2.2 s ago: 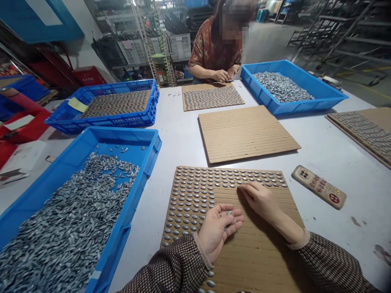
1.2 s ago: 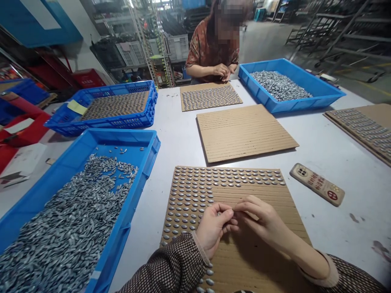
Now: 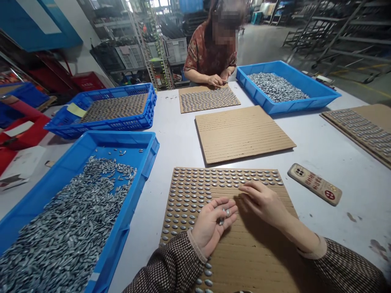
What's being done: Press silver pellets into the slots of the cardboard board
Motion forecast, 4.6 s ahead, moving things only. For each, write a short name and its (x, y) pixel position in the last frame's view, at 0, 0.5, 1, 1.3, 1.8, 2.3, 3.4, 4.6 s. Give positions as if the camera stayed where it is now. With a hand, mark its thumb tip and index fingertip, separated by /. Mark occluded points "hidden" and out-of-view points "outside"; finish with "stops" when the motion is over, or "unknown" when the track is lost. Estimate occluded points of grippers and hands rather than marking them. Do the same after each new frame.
small handful of silver pellets: (223, 217) (223, 219) (230, 209) (223, 215) (236, 216) (237, 219) (230, 214) (235, 211)
left hand: (229, 215)/(227, 201) (232, 212)/(229, 201) (248, 208)/(242, 206) (224, 202)/(227, 202) (239, 217)/(235, 210) (236, 209)/(238, 206) (244, 209)/(238, 213) (256, 214)/(248, 208)
right hand: (245, 195)/(238, 190) (244, 207)/(239, 207) (252, 211)/(247, 211) (260, 191)/(257, 190) (258, 187)/(250, 189) (251, 210)/(242, 204) (265, 189)/(257, 188) (259, 214)/(253, 213)

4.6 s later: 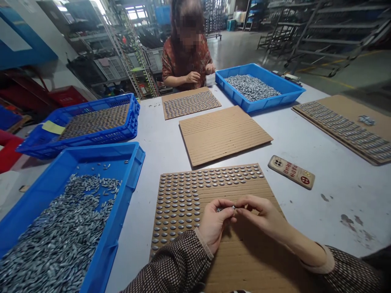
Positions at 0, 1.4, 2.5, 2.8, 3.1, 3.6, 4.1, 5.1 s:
small handful of silver pellets: (220, 210) (222, 207) (229, 218) hidden hidden hidden hidden hidden
single silver pellet: hidden hidden hidden (238, 212) (238, 209) (263, 184) (262, 177) hidden
left hand: (238, 210)/(232, 206) (235, 206)/(231, 206) (234, 207)/(235, 206) (238, 210)/(236, 210) (240, 212)/(235, 209) (229, 213)/(226, 200) (231, 210)/(231, 207) (213, 217)/(210, 217)
right hand: (241, 210)/(237, 210) (244, 202)/(240, 201) (261, 181)/(254, 182) (260, 180)/(254, 182) (253, 201)/(247, 197) (267, 188)/(263, 187) (266, 180)/(262, 181) (218, 219)/(210, 221)

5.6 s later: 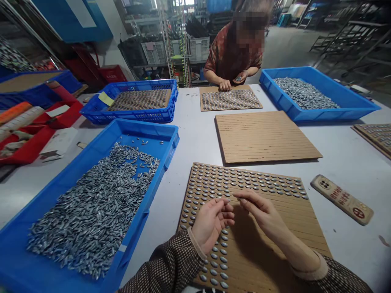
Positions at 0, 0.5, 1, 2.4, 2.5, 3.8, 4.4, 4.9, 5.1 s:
left hand: (223, 202)/(227, 203) (229, 206)/(229, 208) (212, 197)/(210, 192) (221, 196)/(225, 194) (221, 197)/(226, 194) (235, 184)/(234, 186) (235, 185)/(234, 186) (206, 171)/(205, 169) (176, 162)/(176, 159)
right hand: (243, 201)/(235, 197) (236, 217)/(227, 207) (240, 195)/(236, 194) (233, 217)/(223, 211) (235, 215)/(225, 209) (247, 195)/(238, 192) stops

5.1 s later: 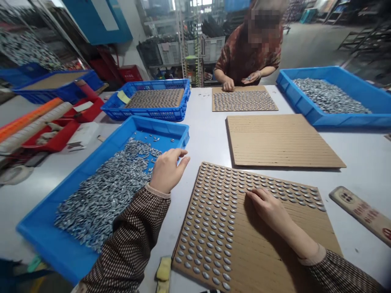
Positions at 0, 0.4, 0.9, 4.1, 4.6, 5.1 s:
large handful of silver pellets: hidden hidden hidden (132, 200) (124, 206) (97, 238)
left hand: (188, 159)/(187, 156) (149, 169)/(148, 163) (164, 164)/(161, 158) (127, 190)/(136, 188) (125, 198)/(126, 199) (99, 221)/(99, 226)
right hand: (259, 200)/(248, 197) (258, 202)/(249, 198) (248, 194)/(246, 194) unknown

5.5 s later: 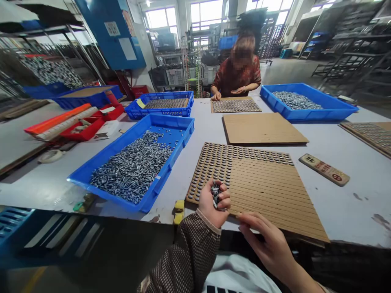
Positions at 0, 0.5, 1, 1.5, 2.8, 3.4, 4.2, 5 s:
large handful of silver pellets: (216, 194) (231, 184) (227, 175) (234, 180) (234, 181) (235, 183) (239, 185) (235, 181)
left hand: (214, 180)/(218, 183) (226, 171)/(231, 173) (226, 165)/(230, 166) (240, 168)/(242, 174) (238, 167)/(240, 176) (238, 176)/(243, 177) (243, 181)/(251, 182) (235, 170)/(244, 178)
right hand: (246, 232)/(239, 221) (239, 193)/(232, 190) (252, 170)/(249, 168) (247, 157)/(245, 159) (245, 171)/(240, 171) (238, 158)/(234, 161) (239, 170)/(235, 175) (246, 161)/(243, 161)

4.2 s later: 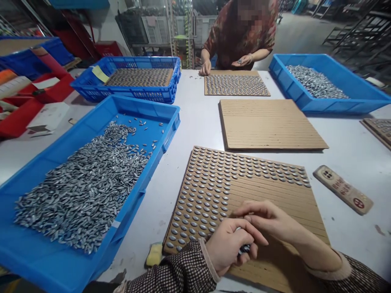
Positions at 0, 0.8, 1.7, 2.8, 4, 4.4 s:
large handful of silver pellets: (244, 246) (237, 233) (239, 237) (239, 238) (236, 235) (232, 226)
left hand: (251, 241)/(263, 244) (237, 210)/(250, 225) (241, 216)/(252, 230) (241, 223)/(250, 224) (235, 217)/(243, 211) (240, 212)/(238, 219)
right hand: (245, 216)/(237, 218) (251, 186)/(246, 184) (243, 181)/(240, 179) (240, 178)/(237, 181) (244, 228)/(235, 226) (250, 220)/(243, 221)

